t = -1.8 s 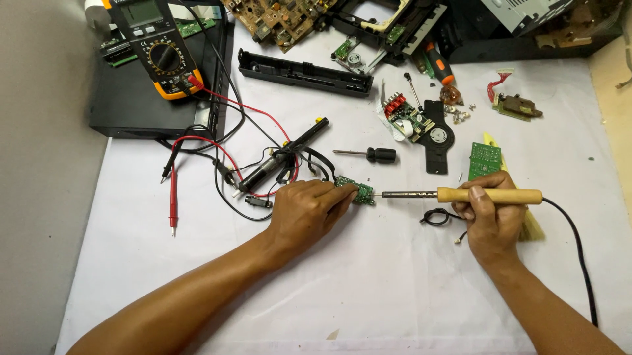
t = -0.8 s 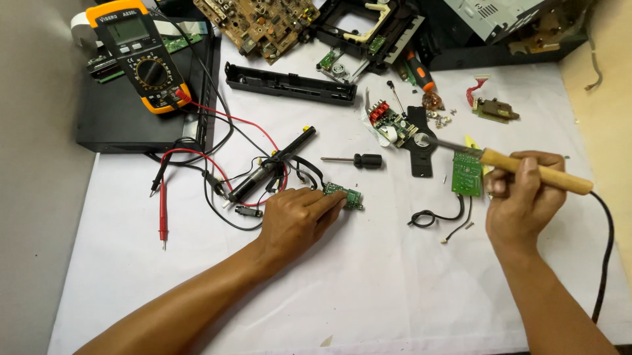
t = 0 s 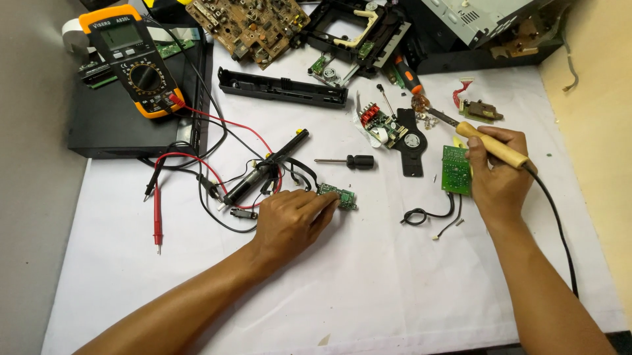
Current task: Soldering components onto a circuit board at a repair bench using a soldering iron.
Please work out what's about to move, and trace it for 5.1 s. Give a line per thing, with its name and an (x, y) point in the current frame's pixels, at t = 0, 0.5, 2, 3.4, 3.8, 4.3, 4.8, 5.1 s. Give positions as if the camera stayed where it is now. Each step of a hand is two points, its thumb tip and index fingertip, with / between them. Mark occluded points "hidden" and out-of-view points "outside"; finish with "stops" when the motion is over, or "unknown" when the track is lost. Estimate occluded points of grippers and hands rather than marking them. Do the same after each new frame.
soldering iron with wooden handle: (474, 136) (473, 136) (466, 181) (433, 193) stops
right hand: (475, 137)/(484, 131) (475, 137)/(484, 132) (489, 169)/(483, 182) (446, 180)/(444, 191) stops

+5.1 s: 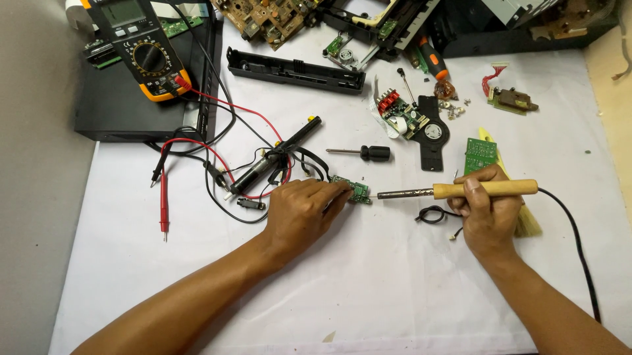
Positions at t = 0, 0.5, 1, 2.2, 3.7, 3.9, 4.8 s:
soldering iron with wooden handle: (453, 190) (453, 190) (453, 190) (454, 189) (455, 188) (456, 188) (477, 180)
right hand: (471, 179)/(466, 189) (471, 179)/(466, 188) (471, 178)/(466, 189) (472, 177)/(466, 189) (474, 177)/(468, 186) (474, 177)/(467, 187) (503, 170)/(496, 183)

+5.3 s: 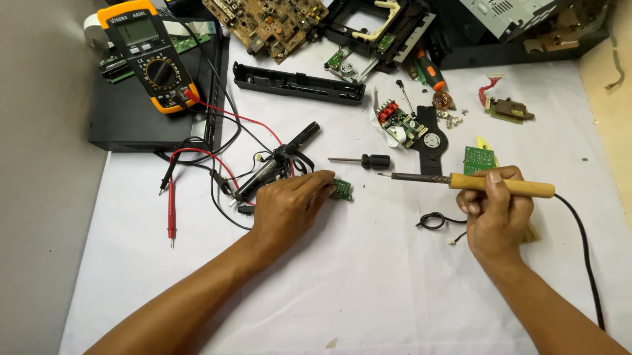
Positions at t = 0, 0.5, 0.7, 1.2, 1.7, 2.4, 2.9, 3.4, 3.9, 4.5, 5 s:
soldering iron with wooden handle: (467, 182) (450, 206) (443, 207) (436, 211) stops
right hand: (494, 173)/(480, 183) (468, 199)/(467, 206) (456, 200)/(464, 208) (446, 207)/(450, 208) stops

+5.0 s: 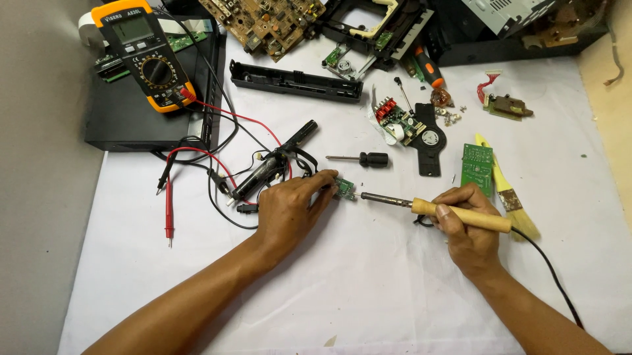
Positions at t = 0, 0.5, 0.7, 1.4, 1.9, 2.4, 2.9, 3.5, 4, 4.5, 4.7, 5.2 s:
soldering iron with wooden handle: (431, 210) (431, 210) (432, 210) (432, 211) (431, 211) (432, 211) (436, 210) (433, 209) (445, 205) (456, 196) (458, 196) (461, 193)
left hand: (329, 185)/(331, 185) (332, 187)/(334, 187) (331, 188)/(334, 186) (332, 187)/(334, 187) (331, 188)/(332, 189) (333, 189)/(333, 188) (332, 190)/(332, 189) (333, 190)/(333, 189) (337, 195)/(337, 196) (331, 219)/(336, 221) (331, 190)/(336, 179) (336, 198)/(334, 176)
right hand: (443, 204)/(444, 205) (441, 204)/(442, 205) (442, 204)/(443, 205) (441, 205)/(443, 205) (443, 204)/(444, 205) (444, 204)/(444, 206) (450, 205)/(449, 205) (446, 205)/(446, 206) (459, 201)/(456, 202) (474, 194)/(470, 196) (475, 195)/(472, 194) (479, 193)/(477, 192)

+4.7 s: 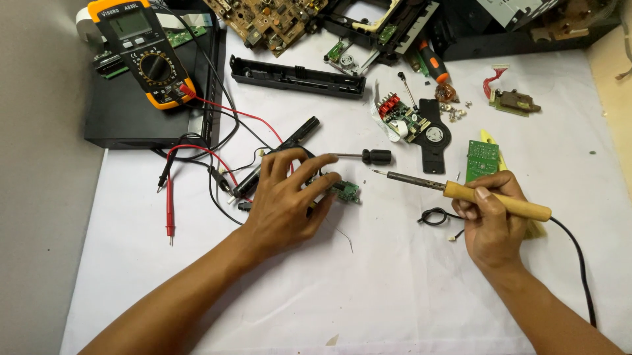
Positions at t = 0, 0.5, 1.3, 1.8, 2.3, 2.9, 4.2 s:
soldering iron with wooden handle: (462, 193) (466, 190) (501, 179) stops
small green circuit board with black cables: (344, 190) (346, 182) (359, 198) (360, 200) (360, 200) (357, 199) (355, 197)
left hand: (333, 188)/(338, 177) (338, 196)/(335, 173) (353, 199)/(351, 185) stops
right hand: (479, 192)/(477, 192) (484, 191)/(482, 190) (540, 176)/(519, 187) (558, 174)/(513, 180) stops

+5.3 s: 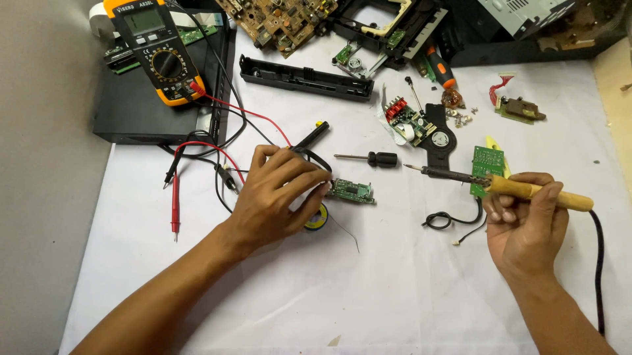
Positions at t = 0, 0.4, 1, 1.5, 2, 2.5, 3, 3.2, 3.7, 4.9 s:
soldering iron with wooden handle: (501, 185) (500, 185) (482, 186) (469, 185) (467, 185) (463, 181) (460, 183) (459, 190) (566, 162) (544, 129)
thin solder wire: (351, 235) (351, 235) (351, 235) (354, 231) (355, 222) (365, 228) hidden hidden hidden hidden
left hand: (327, 181)/(329, 179) (343, 226)/(341, 224) (344, 229)/(345, 223) (340, 224)/(337, 214) (335, 209)/(340, 210) (348, 220)/(351, 218) (328, 190)/(341, 181) (326, 186)/(327, 180) (336, 190)/(332, 186) (336, 192)/(336, 187)
right hand: (557, 182)/(518, 185) (551, 179)/(516, 183) (527, 178)/(497, 183) (508, 179)/(483, 182) (507, 178)/(482, 182) (499, 173)/(475, 178) (486, 187)/(479, 181) (478, 196)/(479, 189) (596, 160)/(593, 172) (560, 127)/(557, 125)

